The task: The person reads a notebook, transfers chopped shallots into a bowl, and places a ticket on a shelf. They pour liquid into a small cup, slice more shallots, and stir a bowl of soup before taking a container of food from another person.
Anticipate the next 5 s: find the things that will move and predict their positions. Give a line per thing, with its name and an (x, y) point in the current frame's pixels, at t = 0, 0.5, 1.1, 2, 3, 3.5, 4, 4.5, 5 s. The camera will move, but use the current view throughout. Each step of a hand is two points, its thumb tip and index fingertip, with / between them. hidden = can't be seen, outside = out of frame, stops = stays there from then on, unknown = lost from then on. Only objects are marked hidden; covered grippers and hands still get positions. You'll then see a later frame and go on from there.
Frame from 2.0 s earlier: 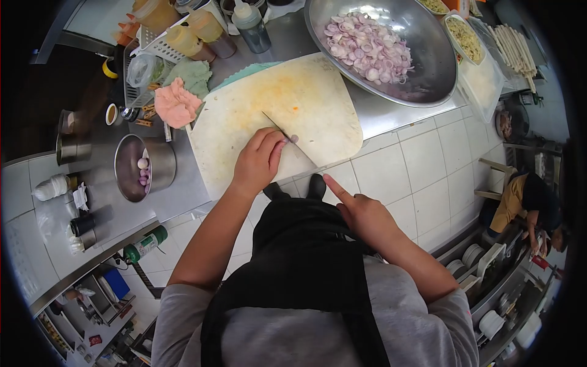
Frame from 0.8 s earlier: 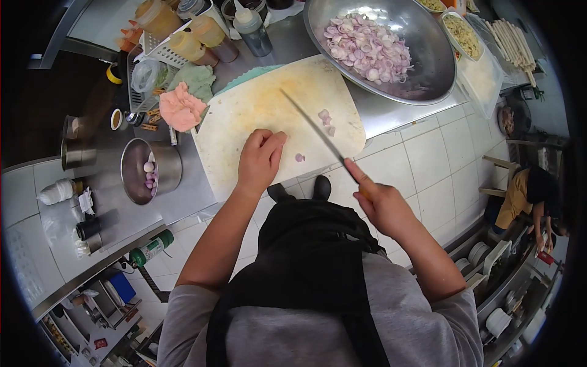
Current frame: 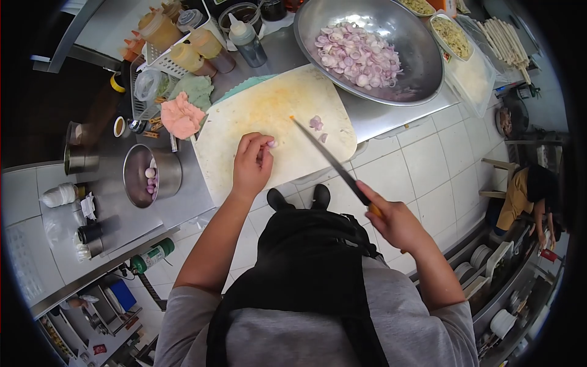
kitchen knife: (341, 171) (318, 173) (309, 168) (313, 172) (308, 168) (311, 172) (307, 170) (300, 166) (314, 158)
pile of shallot slices: (316, 125) (316, 125) (316, 125) (316, 125) (316, 125) (316, 125) (316, 125) (316, 125) (304, 128)
right hand: (367, 217)/(358, 180) (356, 217)/(339, 187) (348, 214)/(331, 181) (351, 216)/(332, 184) (343, 214)/(328, 180) (347, 220)/(332, 185) (341, 218)/(328, 182) (333, 208)/(318, 175) (340, 205)/(333, 166)

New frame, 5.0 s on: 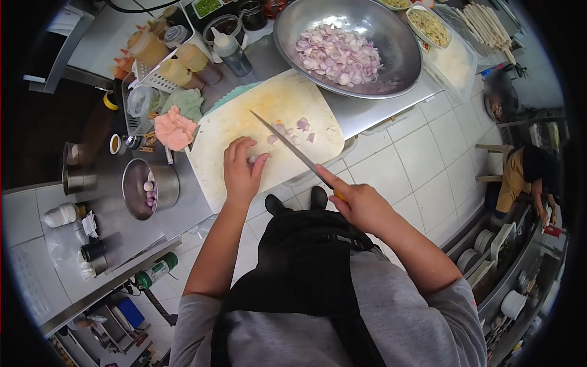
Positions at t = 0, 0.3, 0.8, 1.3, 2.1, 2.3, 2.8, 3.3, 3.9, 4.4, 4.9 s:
kitchen knife: (303, 157) (313, 171) (302, 174) (295, 171) (297, 174) (289, 166) (303, 170) (307, 173) (306, 169) (298, 164) (294, 165)
peeled shallot: (252, 159) (255, 156) (261, 151) (264, 154) (265, 155) (265, 155) hidden hidden hidden hidden hidden
peeled shallot: hidden hidden hidden hidden hidden hidden (246, 143) (251, 145) (260, 150) (276, 153) (276, 153)
left hand: (259, 151)/(256, 146) (261, 158)/(253, 152) (260, 155)/(259, 145) (260, 157)/(261, 148) (260, 158)/(262, 150) (262, 157)/(262, 149) (239, 139)/(237, 135) (254, 142)/(248, 138) (263, 155)/(261, 147) (268, 154)/(274, 148) (267, 154)/(273, 149)
right hand: (332, 200)/(321, 163) (345, 213)/(332, 180) (336, 213)/(320, 181) (333, 211)/(316, 180) (334, 213)/(315, 182) (326, 205)/(309, 174) (333, 208)/(327, 175) (336, 206)/(331, 181) (338, 207)/(322, 171) (343, 206)/(315, 173) (338, 206)/(311, 172)

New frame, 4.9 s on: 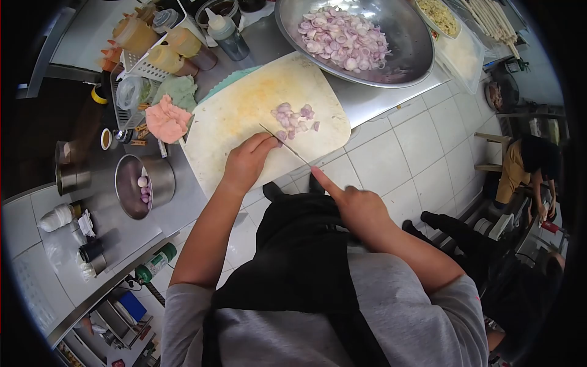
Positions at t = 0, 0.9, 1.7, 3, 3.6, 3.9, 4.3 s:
kitchen knife: (299, 157) (289, 150) (291, 153) (289, 152) (286, 156) (282, 154) (278, 151)
peeled shallot: (278, 143) (276, 144) (273, 144) (266, 148) stops
right hand: (345, 200)/(318, 165) (336, 193)/(306, 157) (336, 197)/(308, 159) (336, 191)/(308, 155) (335, 196)/(302, 161) (330, 194)/(297, 160) (328, 192)/(297, 160)

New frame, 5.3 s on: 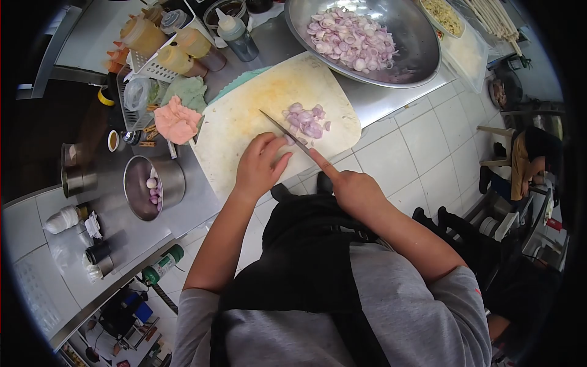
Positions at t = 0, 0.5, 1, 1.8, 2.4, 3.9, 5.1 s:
kitchen knife: (299, 143) (314, 151) (285, 148) (292, 152) (288, 152) (282, 152) (305, 169)
left hand: (285, 150)/(283, 140) (282, 152)/(279, 144) (281, 156)/(280, 150) (270, 152)/(276, 147) (270, 154)/(277, 147) stops
right hand: (343, 184)/(316, 147) (356, 190)/(331, 153) (329, 188)/(301, 152) (342, 194)/(312, 161) (339, 193)/(310, 160) (327, 192)/(303, 158) (353, 210)/(322, 172)

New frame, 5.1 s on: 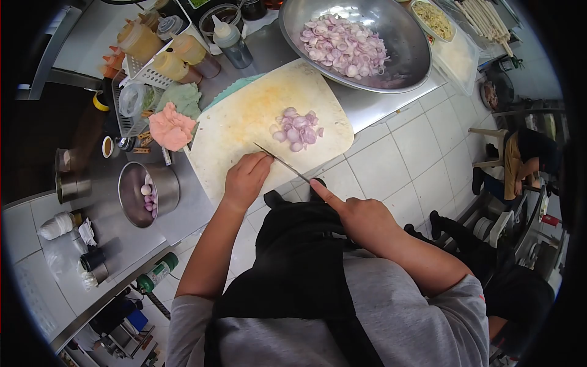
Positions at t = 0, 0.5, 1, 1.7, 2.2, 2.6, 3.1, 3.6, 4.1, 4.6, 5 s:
kitchen knife: (299, 174) (281, 154) (306, 150) (308, 158) (296, 156) (296, 153) (294, 156) (294, 161) (283, 152) stops
round purple shallot: hidden hidden hidden (154, 171) (271, 145) (278, 147) (275, 150) stops
left hand: (268, 162)/(270, 156) (266, 162)/(270, 154) (152, 188)/(147, 175) (165, 168)/(163, 168) (276, 151)/(264, 136) (273, 151)/(272, 143) (274, 155)/(272, 147) stops
right hand: (347, 214)/(316, 178) (325, 192)/(297, 159) (339, 183)/(317, 150) (344, 193)/(322, 156) (337, 197)/(311, 158) (336, 196)/(312, 158) (337, 198)/(310, 160) (337, 201)/(308, 164) (329, 196)/(302, 160) stops

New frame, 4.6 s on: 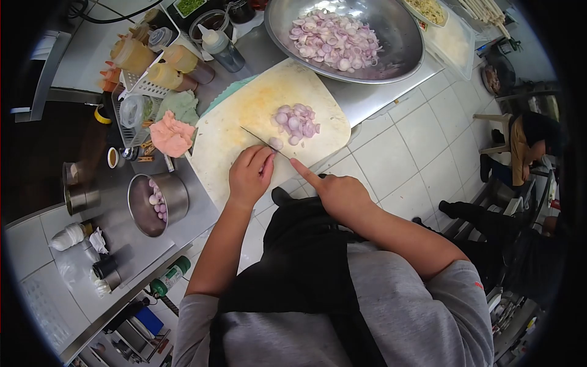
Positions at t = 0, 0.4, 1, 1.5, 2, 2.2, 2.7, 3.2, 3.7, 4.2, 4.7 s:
kitchen knife: (280, 153) (279, 152) (291, 149) (292, 153) (290, 165) (280, 157) (282, 161) (282, 165) (271, 156) stops
round purple shallot: (262, 165) (263, 164) (264, 162) (272, 154) (266, 155) stops
left hand: (271, 154)/(269, 149) (270, 155)/(269, 150) (274, 153)/(271, 141) (267, 155)/(270, 147) (258, 157)/(264, 150) stops
right hand: (328, 191)/(298, 159) (326, 190)/(295, 157) (337, 188)/(308, 152) (335, 194)/(305, 157) (335, 204)/(306, 168) (327, 198)/(300, 163) (327, 202)/(299, 169) (321, 206)/(296, 168) (313, 193)/(285, 160) (317, 202)/(291, 165) (311, 193)/(284, 157)

